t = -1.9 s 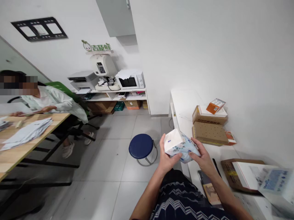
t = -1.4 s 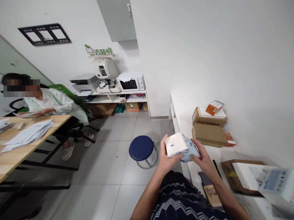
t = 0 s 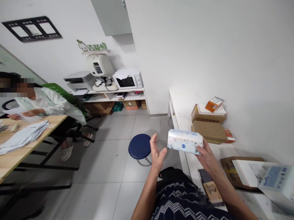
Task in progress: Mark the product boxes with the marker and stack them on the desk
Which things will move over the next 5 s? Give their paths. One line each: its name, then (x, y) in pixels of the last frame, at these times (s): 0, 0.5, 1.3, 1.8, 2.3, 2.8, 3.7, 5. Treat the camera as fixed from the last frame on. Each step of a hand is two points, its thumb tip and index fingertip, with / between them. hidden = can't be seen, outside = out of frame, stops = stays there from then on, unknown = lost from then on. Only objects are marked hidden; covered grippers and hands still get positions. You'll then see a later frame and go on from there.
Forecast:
white and blue tissue pack: (185, 141) (187, 145) (184, 143) (179, 137) (171, 137) (172, 140) (179, 145) (190, 156)
black marker pen: (218, 169) (218, 169) (218, 169) (215, 164) (213, 164) (213, 164) (221, 146) (239, 170)
left hand: (167, 149)/(157, 136) (186, 160)/(177, 144) (187, 153)/(183, 141) (180, 145)/(174, 135) (175, 146)/(160, 137) (175, 149)/(169, 141) (181, 156)/(168, 149) (190, 169)/(188, 157)
right hand: (196, 144)/(196, 134) (197, 148)/(186, 149) (202, 157)/(199, 160) (213, 170)/(212, 168) (218, 170)/(216, 170) (216, 169)/(217, 172) (216, 148)/(217, 149) (203, 155)/(200, 156)

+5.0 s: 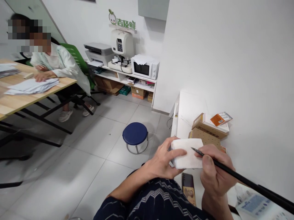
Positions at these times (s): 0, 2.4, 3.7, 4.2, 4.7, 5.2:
white and blue tissue pack: (187, 153) (186, 138) (179, 144) (176, 137) (174, 132) (172, 128)
black marker pen: (239, 177) (198, 170) stops
smartphone with patterned case: (189, 189) hidden (198, 167) (192, 157) (189, 152) (195, 166)
left hand: (182, 165)/(186, 153) (180, 156)/(177, 143) (177, 156)/(180, 143) unknown

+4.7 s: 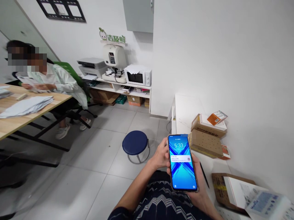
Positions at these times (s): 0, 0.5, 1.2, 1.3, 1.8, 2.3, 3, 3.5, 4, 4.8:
white and blue tissue pack: (169, 142) (168, 138) (186, 151) (189, 156) (191, 164) (236, 156) (229, 165) stops
smartphone with patterned case: (182, 163) (197, 173) (197, 189) (202, 197) stops
dotted brown cardboard box: (206, 144) (206, 144) (206, 144) (206, 144) (206, 144) (206, 144) (204, 142) (200, 140) (194, 134) (185, 141)
left hand: (178, 160)/(177, 148) (168, 146)/(167, 138) (181, 158)/(182, 146) (183, 164)/(186, 151) (183, 170)/(191, 155) (180, 158)/(185, 146) (188, 153)/(187, 144) (188, 143)/(186, 136) (172, 125)/(175, 121) (179, 160)/(178, 134)
right hand: (185, 151)/(173, 153) (200, 167)/(196, 162) (191, 186)/(196, 178) (190, 179)/(198, 166) (189, 175)/(192, 155) (227, 157)/(222, 150) (216, 148)/(219, 148) (215, 137)/(213, 140) (214, 138)/(216, 131) (204, 143)/(198, 138)

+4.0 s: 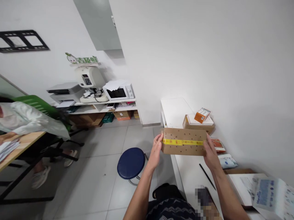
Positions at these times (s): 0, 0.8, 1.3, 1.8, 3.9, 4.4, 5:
black marker pen: (207, 177) (207, 177) (207, 177) (207, 177) hidden (209, 162) (198, 162)
dotted brown cardboard box: (184, 142) (177, 152) (175, 149) (181, 145) (169, 139) (171, 140) (188, 148)
left hand: (159, 141)/(163, 134) (174, 182)/(166, 150) (151, 154)/(149, 143) (147, 158)/(152, 143) (149, 149)/(149, 141) (151, 151)/(146, 141) (165, 160)/(159, 146)
right hand: (204, 141)/(204, 132) (196, 148)/(190, 143) (207, 155)/(194, 141) (212, 153)/(201, 143) unknown

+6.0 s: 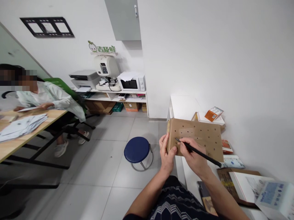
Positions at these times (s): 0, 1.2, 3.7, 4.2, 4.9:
black marker pen: (199, 153) (211, 166) stops
smartphone with patterned case: (207, 197) (207, 197) (177, 160) (185, 166) (208, 190)
dotted brown cardboard box: (195, 140) (180, 131) hidden (175, 130) (181, 137)
left hand: (175, 145)/(169, 134) (163, 139)/(157, 132) unknown

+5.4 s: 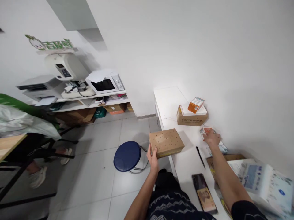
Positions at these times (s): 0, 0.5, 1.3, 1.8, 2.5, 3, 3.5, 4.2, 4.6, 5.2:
dotted brown cardboard box: (170, 138) (173, 136) (201, 135) stops
small orange and white product box: (207, 131) (205, 130) (199, 130) (153, 149) (152, 171) (153, 168) (145, 163) (139, 168) (139, 169) (144, 165)
right hand: (204, 133)/(210, 131) (203, 132)/(211, 129) (201, 133)/(209, 130) (162, 150)/(166, 134) (157, 158)/(157, 147) (163, 150)/(156, 154) (155, 158)/(157, 142) (154, 157)/(147, 152) (159, 156)/(155, 146) (158, 160)/(155, 151)

